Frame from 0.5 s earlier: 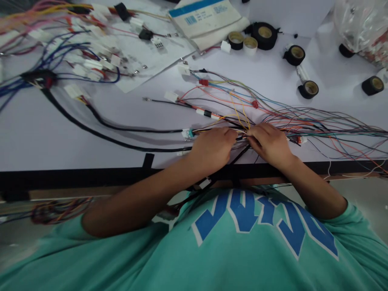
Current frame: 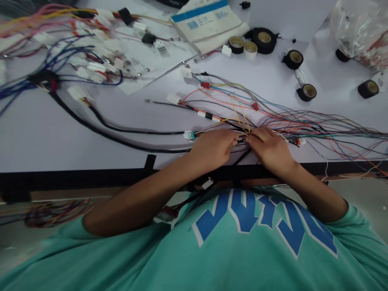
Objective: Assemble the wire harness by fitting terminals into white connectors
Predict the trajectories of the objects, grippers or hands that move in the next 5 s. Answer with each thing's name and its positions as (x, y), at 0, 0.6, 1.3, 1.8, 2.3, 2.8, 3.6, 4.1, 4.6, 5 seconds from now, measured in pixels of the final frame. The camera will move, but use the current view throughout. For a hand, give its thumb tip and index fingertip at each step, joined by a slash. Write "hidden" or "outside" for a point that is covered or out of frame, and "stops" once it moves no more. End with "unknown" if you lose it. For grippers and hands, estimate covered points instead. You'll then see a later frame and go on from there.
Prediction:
right hand: (250, 141)/(245, 143) (250, 140)/(247, 143) (249, 139)/(245, 140) (248, 139)/(244, 142) (249, 140)/(245, 144) (249, 138)/(246, 143) (246, 149)/(245, 148) (252, 155)/(247, 150) (243, 171)/(234, 174) (258, 155)/(249, 157)

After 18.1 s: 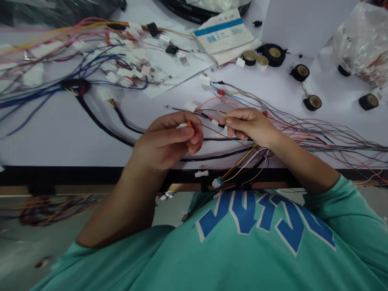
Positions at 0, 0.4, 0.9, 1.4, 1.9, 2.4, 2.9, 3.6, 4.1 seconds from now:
left hand: (199, 132)/(200, 126) (195, 123)/(196, 118) (193, 124)/(194, 118) (194, 127)/(196, 118) (192, 147)/(191, 152) (204, 184)/(229, 187) (234, 156)/(240, 155) (242, 140)/(238, 144) (249, 141)/(246, 144)
right hand: (218, 118)/(219, 127) (232, 125)/(234, 132) (258, 148)/(253, 152) (258, 145)/(253, 147) (256, 145)/(258, 141) (250, 142)/(247, 141) (245, 84)/(243, 106) (245, 114)/(247, 112) (262, 144)/(255, 143)

